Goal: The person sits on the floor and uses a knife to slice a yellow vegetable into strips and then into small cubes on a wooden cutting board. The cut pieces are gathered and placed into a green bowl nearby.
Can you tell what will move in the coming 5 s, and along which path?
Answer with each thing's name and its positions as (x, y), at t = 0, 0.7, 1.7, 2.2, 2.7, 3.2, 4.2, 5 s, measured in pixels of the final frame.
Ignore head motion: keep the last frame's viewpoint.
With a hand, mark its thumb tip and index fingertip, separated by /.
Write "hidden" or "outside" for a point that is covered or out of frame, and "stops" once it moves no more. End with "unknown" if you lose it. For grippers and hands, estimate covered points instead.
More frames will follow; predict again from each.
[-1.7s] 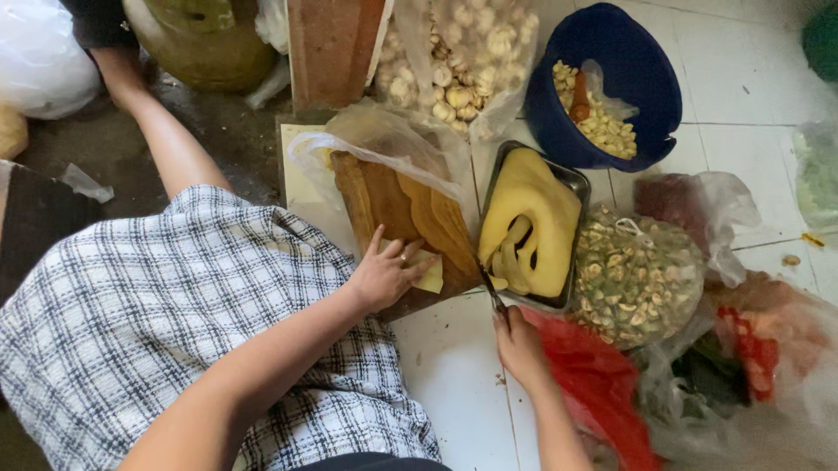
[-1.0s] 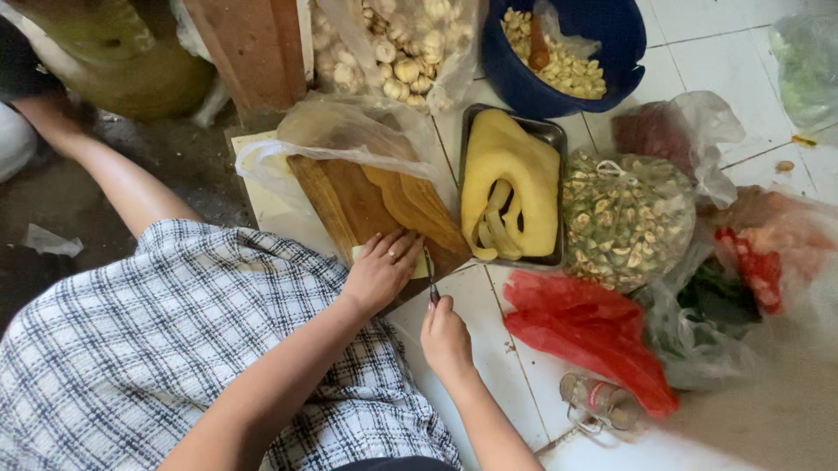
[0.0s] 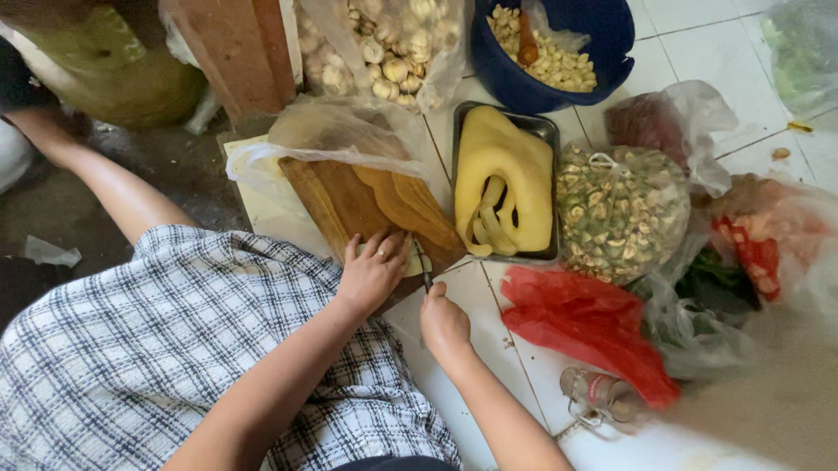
right hand: (425, 295)/(443, 289) (434, 279)/(445, 268) (424, 306)/(438, 297) (432, 317)/(444, 305) (430, 300)/(444, 285) (427, 293)/(443, 286) (429, 316)/(439, 306) (420, 303)/(434, 299)

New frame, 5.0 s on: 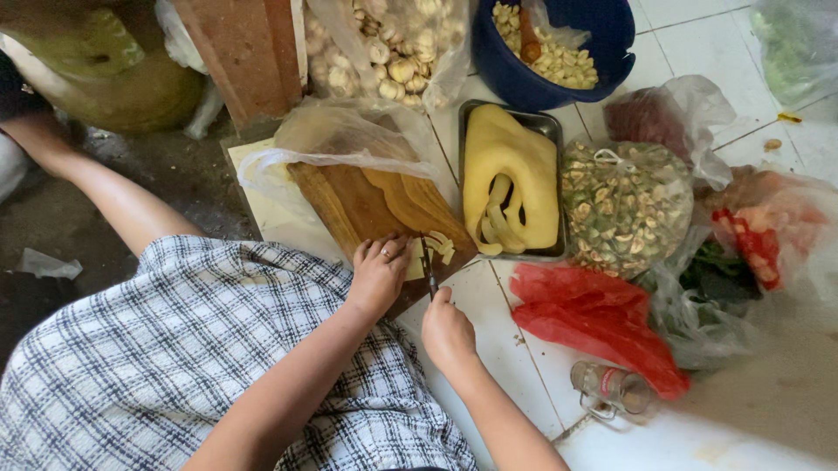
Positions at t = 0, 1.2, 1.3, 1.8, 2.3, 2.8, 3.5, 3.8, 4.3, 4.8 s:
right hand: (432, 306)/(445, 301) (429, 310)/(442, 301) (428, 311)/(441, 303) (429, 310)/(442, 291) (430, 307)/(441, 296) (430, 317)/(443, 300) (422, 317)/(436, 307) (423, 324)/(436, 305) (421, 319)/(430, 310) (426, 312)/(435, 300)

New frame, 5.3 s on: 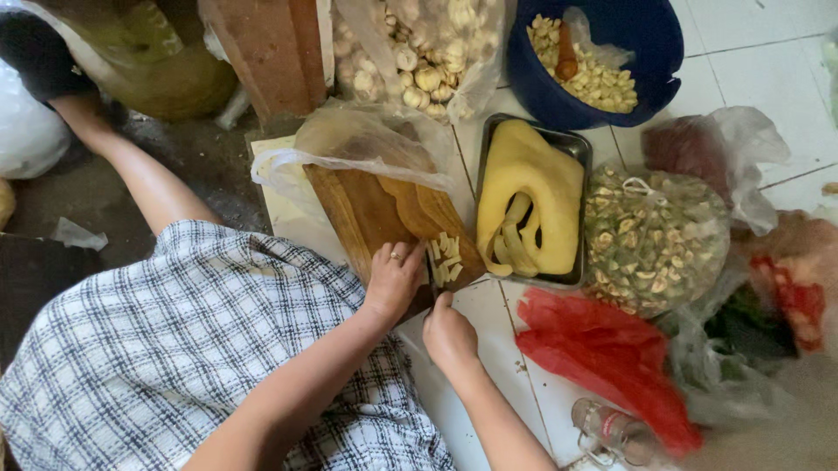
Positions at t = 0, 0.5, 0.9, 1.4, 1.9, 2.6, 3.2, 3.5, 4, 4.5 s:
small black-handled knife: (432, 277) (433, 278) (439, 289) (435, 275) (436, 295) (435, 298) (434, 288) (428, 294) (431, 287) (421, 281)
pale yellow vegetable strip: (424, 277) (423, 278) (414, 267) (404, 254) (417, 281) (418, 280) (412, 282) (411, 282) (410, 280) (404, 280)
pale yellow vegetable strip: (424, 263) (422, 261) (404, 241) (384, 226) stops
left hand: (421, 262)/(427, 237) (422, 290)/(427, 246) (409, 253)/(411, 216) (395, 273)/(416, 247) (409, 297)/(422, 278) (407, 298)/(421, 280) (407, 296)/(419, 277) (409, 297)/(418, 277) (399, 297)/(409, 279) (395, 299)/(407, 280)
right hand: (434, 312)/(451, 299) (428, 310)/(447, 306) (434, 304)/(446, 305) (437, 305)/(446, 310) (439, 324)/(446, 327) (434, 328)/(444, 330) (435, 315)/(447, 314) (434, 333)/(446, 325) (432, 314)/(444, 313) (429, 314)/(441, 302)

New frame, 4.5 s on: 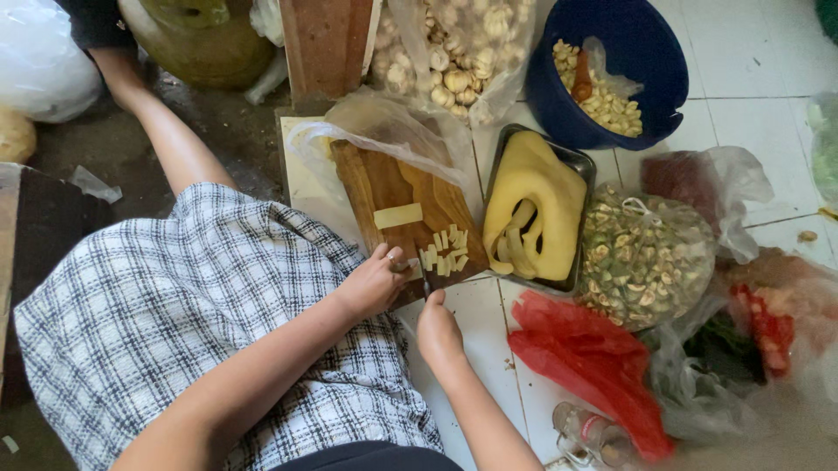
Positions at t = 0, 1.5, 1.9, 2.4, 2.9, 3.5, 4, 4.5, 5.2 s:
small black-handled knife: (424, 275) (418, 284) (422, 270) (416, 282) (414, 275) (410, 265) (408, 281) (431, 262) (420, 271)
pale yellow vegetable strip: (412, 268) (408, 267) (406, 266) (404, 266) (400, 267) (398, 267) (393, 264) hidden hidden
pale yellow vegetable strip: (398, 215) (398, 215) (398, 215) (398, 215) (398, 215) (398, 215) (398, 215) (398, 215) (388, 243)
left hand: (402, 285)/(415, 269) (402, 281)/(408, 270) (396, 279)/(411, 270) (398, 276)/(404, 271) (397, 274)/(404, 256) (397, 275)/(405, 253) (394, 273)/(390, 255) (407, 251)/(404, 236) (383, 262)/(398, 227)
right hand: (429, 307)/(441, 297) (425, 322)/(434, 313) (422, 302)/(437, 295) (424, 317)/(433, 305) (418, 313)/(433, 304) (420, 300)/(430, 287) (421, 318)/(430, 302) (429, 294)/(439, 288) (417, 303)/(427, 304)

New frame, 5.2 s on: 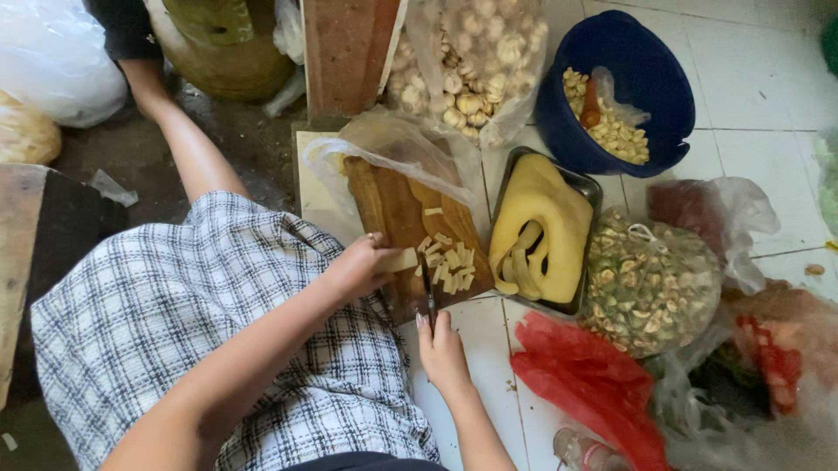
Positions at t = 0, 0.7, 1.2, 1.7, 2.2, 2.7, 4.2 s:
pale yellow vegetable strip: (398, 260) (406, 277) stops
left hand: (392, 279)/(409, 245) (399, 293)/(412, 269) (399, 294)/(415, 270) (395, 289)/(413, 269) (400, 289)/(415, 271) (396, 289)/(414, 271) (398, 290)/(407, 279)
right hand: (424, 322)/(433, 323) (424, 325)/(435, 326) (423, 330)/(438, 327) (425, 318)/(441, 307) (426, 333)/(440, 323) (427, 317)/(441, 304) (430, 339)/(444, 320)

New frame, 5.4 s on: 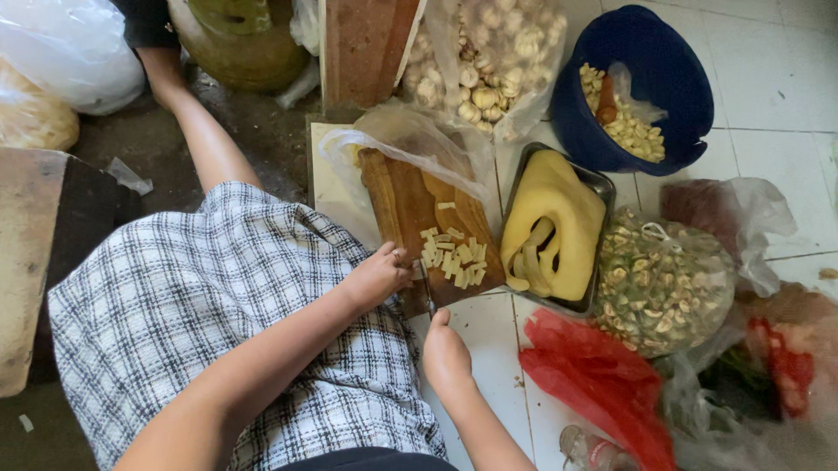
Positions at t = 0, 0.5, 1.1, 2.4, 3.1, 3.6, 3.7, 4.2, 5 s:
small black-handled knife: (427, 288) (434, 282) (438, 286) (463, 197) (452, 174) (293, 211) (238, 245) outside (28, 454)
pale yellow vegetable strip: (415, 270) (418, 270) (420, 270) (433, 224) (433, 225) (166, 348) (115, 430) outside hidden
left hand: (412, 287)/(418, 275) (407, 284)/(418, 274) (420, 285)/(421, 277) (440, 213)/(432, 192) (445, 235)/(437, 208) (168, 342)/(161, 362) (105, 424)/(103, 444) outside outside
right hand: (439, 334)/(449, 316) (441, 323)/(454, 309) (443, 323)/(454, 310) (450, 231)/(455, 219) (437, 211)/(444, 199) (299, 263)/(303, 249) (260, 295)/(264, 284) (91, 453)/(83, 446) (115, 448)/(104, 438)

